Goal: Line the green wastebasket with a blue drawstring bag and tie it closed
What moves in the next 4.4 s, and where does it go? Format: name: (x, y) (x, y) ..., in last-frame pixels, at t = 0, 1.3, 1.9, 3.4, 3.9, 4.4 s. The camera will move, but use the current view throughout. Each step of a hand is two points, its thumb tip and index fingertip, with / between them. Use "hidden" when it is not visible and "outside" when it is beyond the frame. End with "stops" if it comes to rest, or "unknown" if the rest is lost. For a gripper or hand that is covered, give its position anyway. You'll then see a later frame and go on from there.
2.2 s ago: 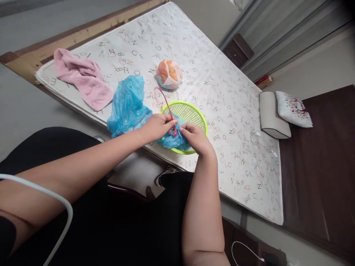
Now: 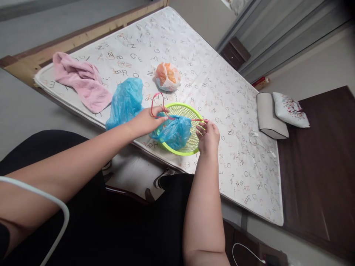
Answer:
filled blue drawstring bag: (175, 132) (173, 133) (175, 133) (149, 96) (148, 87) (144, 83)
left hand: (168, 117)/(170, 114) (171, 117)/(175, 119) (171, 125)/(176, 119) (143, 78)/(154, 84) (139, 81)/(148, 87) (118, 90)/(122, 97)
right hand: (208, 119)/(205, 122) (182, 126)/(182, 125) (192, 118)/(186, 120) (179, 111)/(187, 96) (148, 105)/(151, 102) (143, 107)/(153, 106)

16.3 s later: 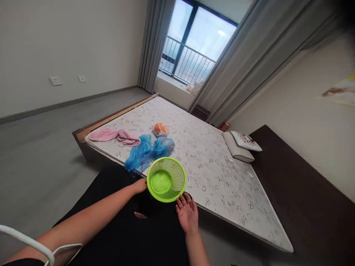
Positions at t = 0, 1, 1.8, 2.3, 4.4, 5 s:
empty blue drawstring bag: (139, 155) (146, 152) (131, 189) (149, 183) (184, 166) (174, 172)
left hand: (152, 185)/(152, 184) (141, 167)/(140, 167) (137, 164)/(136, 157) (120, 167)/(131, 154) unknown
right hand: (190, 198)/(185, 195) (183, 189)/(180, 188) (148, 188)/(152, 178) (186, 169)/(186, 167) (199, 190)/(199, 191) (194, 182)/(193, 186)

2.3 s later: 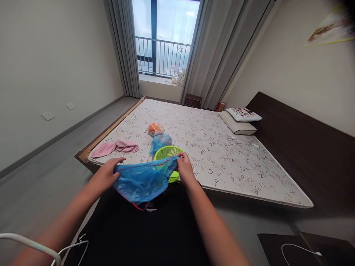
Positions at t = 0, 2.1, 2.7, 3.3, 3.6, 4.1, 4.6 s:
empty blue drawstring bag: (144, 180) (178, 156) (171, 164) (167, 165) (167, 166) (170, 162) (172, 167)
right hand: (176, 158)/(178, 156) (199, 174)/(201, 175) (194, 168)/(194, 172) (189, 171)/(188, 169) (190, 172)/(190, 170) (184, 168)/(180, 165) (193, 166)/(191, 164)

